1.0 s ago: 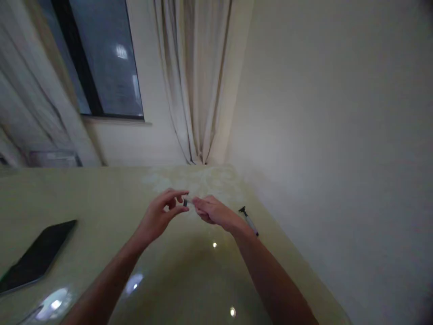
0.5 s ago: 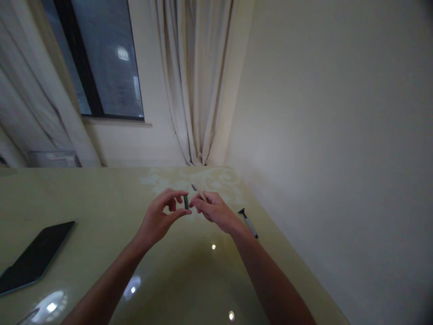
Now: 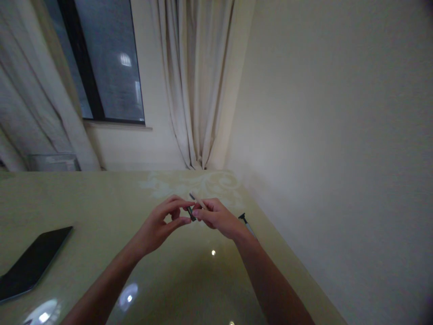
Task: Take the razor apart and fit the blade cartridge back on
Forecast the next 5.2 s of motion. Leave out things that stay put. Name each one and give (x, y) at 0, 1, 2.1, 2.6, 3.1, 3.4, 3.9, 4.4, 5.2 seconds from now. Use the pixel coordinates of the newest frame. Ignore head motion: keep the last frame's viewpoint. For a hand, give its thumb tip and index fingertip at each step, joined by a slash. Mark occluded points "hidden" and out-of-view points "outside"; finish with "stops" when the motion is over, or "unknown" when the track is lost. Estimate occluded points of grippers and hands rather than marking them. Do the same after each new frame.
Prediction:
green blade cartridge: (191, 213) (189, 206) (193, 212) (193, 210) (185, 204) stops
white toothbrush: (202, 204) (210, 197) (205, 202) (201, 208) (198, 206) (198, 202) (198, 205) stops
left hand: (190, 216)/(194, 203) (189, 208)/(191, 203) (197, 217)/(195, 205) (189, 214)/(192, 206) (188, 208)/(186, 197) stops
right hand: (191, 213)/(195, 218) (196, 200)/(199, 212) (188, 212)/(194, 216) (191, 215)/(202, 223) (199, 199)/(192, 215) (198, 198)/(193, 210) (198, 201)/(194, 211) stops

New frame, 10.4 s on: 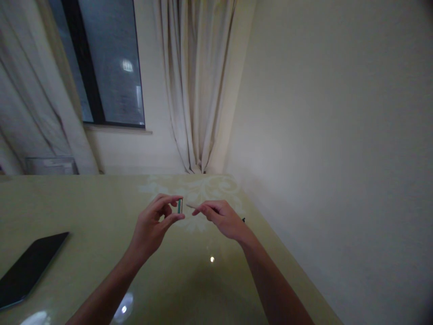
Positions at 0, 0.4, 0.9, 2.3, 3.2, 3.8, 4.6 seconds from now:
right hand: (197, 206)/(190, 217) (198, 206)/(189, 219) (197, 205)/(192, 220) (197, 206)/(207, 223) (197, 204)/(210, 220) (197, 206)/(209, 222) (195, 212)/(208, 227)

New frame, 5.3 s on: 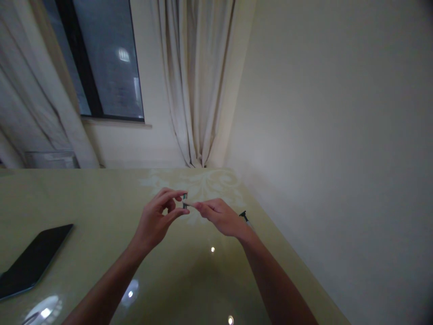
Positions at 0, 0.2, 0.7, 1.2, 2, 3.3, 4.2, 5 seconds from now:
green blade cartridge: (185, 201) (185, 202) (185, 202) (185, 202) (188, 205) (232, 222) stops
white toothbrush: (198, 206) (198, 205) (203, 199) (202, 200) (202, 205) (249, 219) (253, 224) hidden
left hand: (188, 206)/(187, 193) (188, 206)/(187, 193) (189, 207)/(187, 194) (188, 207)/(188, 195) (190, 209)/(189, 196) (235, 229)/(232, 219) (237, 229)/(229, 215) (153, 237)/(154, 244)
right hand: (195, 203)/(209, 218) (197, 199)/(209, 215) (200, 196)/(212, 213) (198, 198)/(212, 213) (197, 202)/(210, 220) (247, 216)/(248, 222) (251, 213)/(248, 214) (247, 216)/(246, 216)

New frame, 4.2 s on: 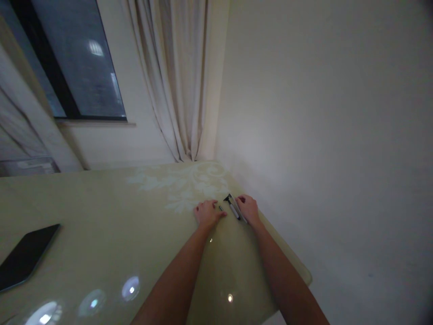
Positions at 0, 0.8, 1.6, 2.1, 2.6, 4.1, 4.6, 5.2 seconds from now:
green blade cartridge: (221, 209) (221, 210) (195, 214) (167, 217) (164, 217) hidden hidden hidden
white toothbrush: (239, 208) hidden (201, 214) (173, 226) (177, 222) (176, 215) stops
silver and black razor handle: (233, 209) (234, 210) (199, 216) (170, 222) (169, 221) (182, 204) (182, 193) (179, 193)
black razor head piece: (227, 198) (228, 197) (191, 205) (165, 207) (167, 208) (173, 186) (170, 187) (166, 189)
left hand: (225, 213)/(217, 202) (144, 228)/(147, 235) (170, 232)/(170, 231) (165, 221)/(168, 214) (162, 221)/(165, 216) (182, 202)/(178, 207) (177, 197)/(179, 187) (173, 202)/(177, 189)
right hand: (237, 198)/(235, 199) (233, 201)/(233, 201) (196, 216)/(196, 210) (172, 215)/(168, 213) (176, 217)/(173, 212) (174, 191)/(175, 197) (178, 188)/(181, 200) (176, 193)/(178, 205)

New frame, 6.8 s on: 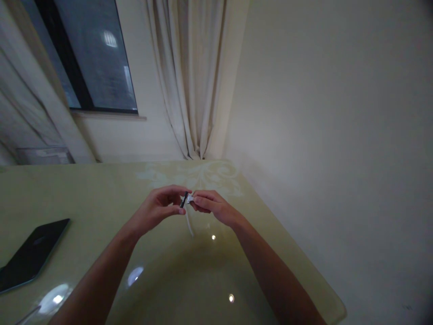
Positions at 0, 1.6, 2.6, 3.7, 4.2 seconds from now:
green blade cartridge: (151, 227) (151, 227) (151, 222) (199, 190) (198, 198)
silver and black razor handle: (194, 201) (223, 181) (207, 190) (211, 193) (206, 204)
right hand: (193, 199)/(197, 210) (219, 171)/(212, 180) (202, 184)/(197, 192) (194, 197)/(195, 196) (196, 206)/(191, 199)

